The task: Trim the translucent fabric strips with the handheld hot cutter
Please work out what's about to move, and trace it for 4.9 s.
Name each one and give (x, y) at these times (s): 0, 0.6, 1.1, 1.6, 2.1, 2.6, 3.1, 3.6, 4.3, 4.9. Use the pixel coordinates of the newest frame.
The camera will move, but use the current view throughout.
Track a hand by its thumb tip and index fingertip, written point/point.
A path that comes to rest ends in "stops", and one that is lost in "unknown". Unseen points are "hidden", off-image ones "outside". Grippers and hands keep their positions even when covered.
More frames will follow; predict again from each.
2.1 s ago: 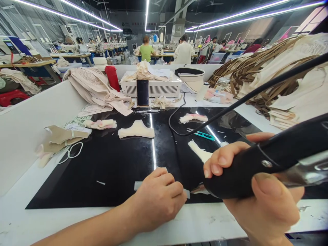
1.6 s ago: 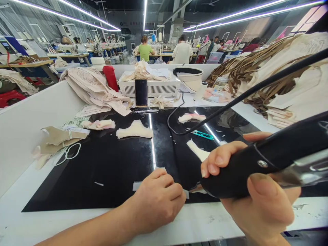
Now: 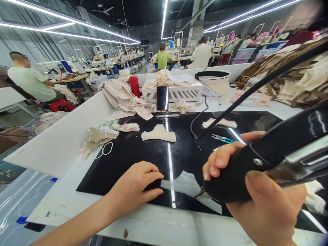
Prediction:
black handheld hot cutter: (269, 157) (225, 140) (210, 137) (206, 140) (199, 139) (198, 145) (222, 143) (231, 145) (217, 144) (215, 155)
translucent fabric strip: (188, 187) (185, 188) (182, 189) (178, 190) (176, 190) (177, 192) (185, 192) (187, 193) (185, 193) (183, 197)
left hand: (161, 189)/(164, 179) (163, 189)/(162, 188) (164, 191)/(164, 188) (161, 196)/(164, 192) (161, 196)/(164, 193) (156, 188)/(162, 187) (161, 193)/(166, 194) (173, 209)/(186, 183) (175, 218)/(189, 182) (175, 219)/(187, 184)
right hand: (247, 164)/(243, 142) (195, 151)/(204, 134) (177, 152)/(190, 134) (176, 154)/(187, 136) (169, 150)/(180, 136) (172, 159)/(181, 142) (192, 155)/(202, 136) (209, 151)/(218, 134) (196, 152)/(207, 135) (196, 161)/(205, 142)

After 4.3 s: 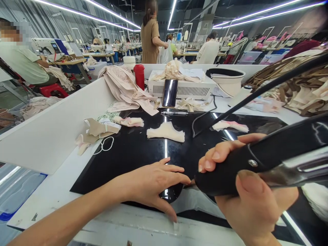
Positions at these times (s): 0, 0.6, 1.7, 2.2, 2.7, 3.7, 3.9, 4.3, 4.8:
black handheld hot cutter: (266, 157) (268, 173) (299, 167) (294, 151) (270, 144) (265, 140) (264, 139) (262, 140) (262, 148)
translucent fabric strip: (192, 198) (189, 203) (180, 181) (179, 179) (174, 179) stops
left hand: (180, 224)/(197, 187) (180, 226)/(195, 189) (164, 174)/(165, 176) (187, 214)/(188, 181) (178, 215)/(183, 178) (182, 215)/(183, 176) (182, 216)/(185, 177) (182, 215)/(185, 176) (180, 214)/(186, 178)
right hand: (238, 165)/(242, 142) (242, 178)/(242, 150) (294, 170)/(283, 140) (254, 160)/(252, 137) (227, 159)/(233, 135) (228, 146)/(234, 130) (226, 147)/(234, 130) (218, 145)/(229, 134) (219, 156)/(228, 141)

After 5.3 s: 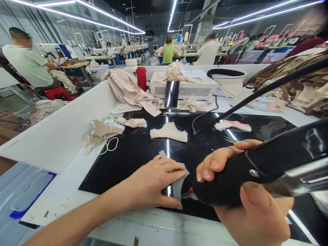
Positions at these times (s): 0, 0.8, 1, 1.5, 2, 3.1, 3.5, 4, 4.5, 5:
black handheld hot cutter: (266, 166) (284, 167) (306, 159) (297, 159) (296, 167) (289, 172) (281, 188) (314, 161) (306, 141) (308, 134)
translucent fabric strip: (178, 180) (184, 175) (188, 177) (191, 182) (193, 183) (194, 183) (192, 183) (187, 193) (184, 191) (184, 191)
left hand: (182, 210)/(191, 179) (181, 206)/(184, 174) (184, 204)/(186, 183) (189, 212)/(192, 197) (188, 214)/(193, 198) (184, 214)/(197, 196) (184, 215)/(197, 196) (194, 217)/(197, 187) (188, 217)/(195, 180) (186, 215)/(193, 179)
right hand: (246, 178)/(240, 149) (259, 169)/(259, 145) (275, 155)/(281, 137) (268, 167)/(266, 142) (268, 172)/(267, 146) (255, 173)/(257, 151) (256, 192)/(253, 161) (296, 159)/(296, 139) (251, 149)/(257, 133) (257, 137)/(263, 126)

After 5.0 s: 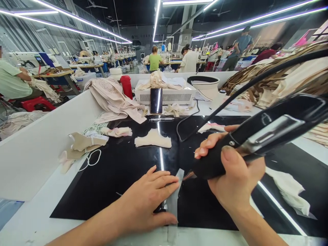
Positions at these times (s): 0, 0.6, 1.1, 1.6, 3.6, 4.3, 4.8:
black handheld hot cutter: (259, 137) (259, 128) (256, 123) stops
translucent fabric strip: (172, 200) (171, 194) (167, 193) (156, 171) hidden hidden hidden
translucent fabric strip: hidden hidden hidden hidden hidden (226, 178) (280, 159)
left hand: (175, 226)/(181, 185) (164, 187)/(166, 178) (163, 181)/(162, 186) (158, 168)/(156, 157) (203, 197)/(204, 195) (217, 203)/(217, 185) (222, 203)/(220, 187)
right hand: (220, 143)/(227, 131) (221, 142)/(228, 132) (189, 173)/(179, 166) (165, 160)/(166, 167) (228, 182)/(223, 188) (232, 175)/(230, 186) (293, 152)/(269, 152)

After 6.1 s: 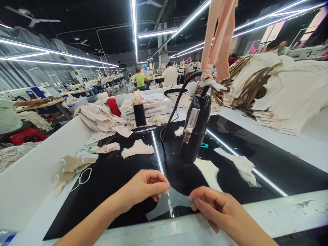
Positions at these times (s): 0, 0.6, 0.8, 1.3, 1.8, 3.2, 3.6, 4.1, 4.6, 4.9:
translucent fabric strip: (170, 203) (157, 194) (159, 192) stops
translucent fabric strip: (170, 203) (157, 194) (159, 192) stops
translucent fabric strip: (242, 164) (242, 164) (242, 164) (242, 164) (242, 165) (249, 151) (187, 199) (155, 200) (160, 191) (162, 182)
left hand: (174, 187)/(167, 191) (159, 178)/(157, 180) (156, 173)/(156, 173) (150, 169)/(151, 169) (148, 173)/(149, 170) (150, 171)/(151, 170) (154, 176)/(161, 176) (170, 197)/(166, 201) (166, 190)/(160, 192) (161, 178)/(152, 184)
right hand: (190, 195)/(188, 205) (181, 196)/(181, 205) (180, 194)/(177, 196) (242, 169)/(238, 172) (258, 178)/(253, 174) (269, 149)/(267, 154) (207, 190)/(209, 200) (175, 179)/(174, 196) (181, 179)/(186, 195) (188, 177)/(191, 194)

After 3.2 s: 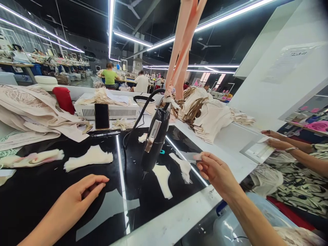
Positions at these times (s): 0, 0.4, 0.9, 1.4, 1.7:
translucent fabric strip: (190, 157) (142, 214) (108, 224) (117, 208) (119, 197)
left hand: (104, 185)/(107, 182) (108, 190)/(117, 189) (124, 214)/(118, 219) (120, 206)/(113, 209) (116, 193)/(105, 201)
right hand: (200, 155)/(198, 158) (159, 197)/(160, 206) (131, 192)/(128, 210) (138, 190)/(141, 205) (145, 186)/(146, 202)

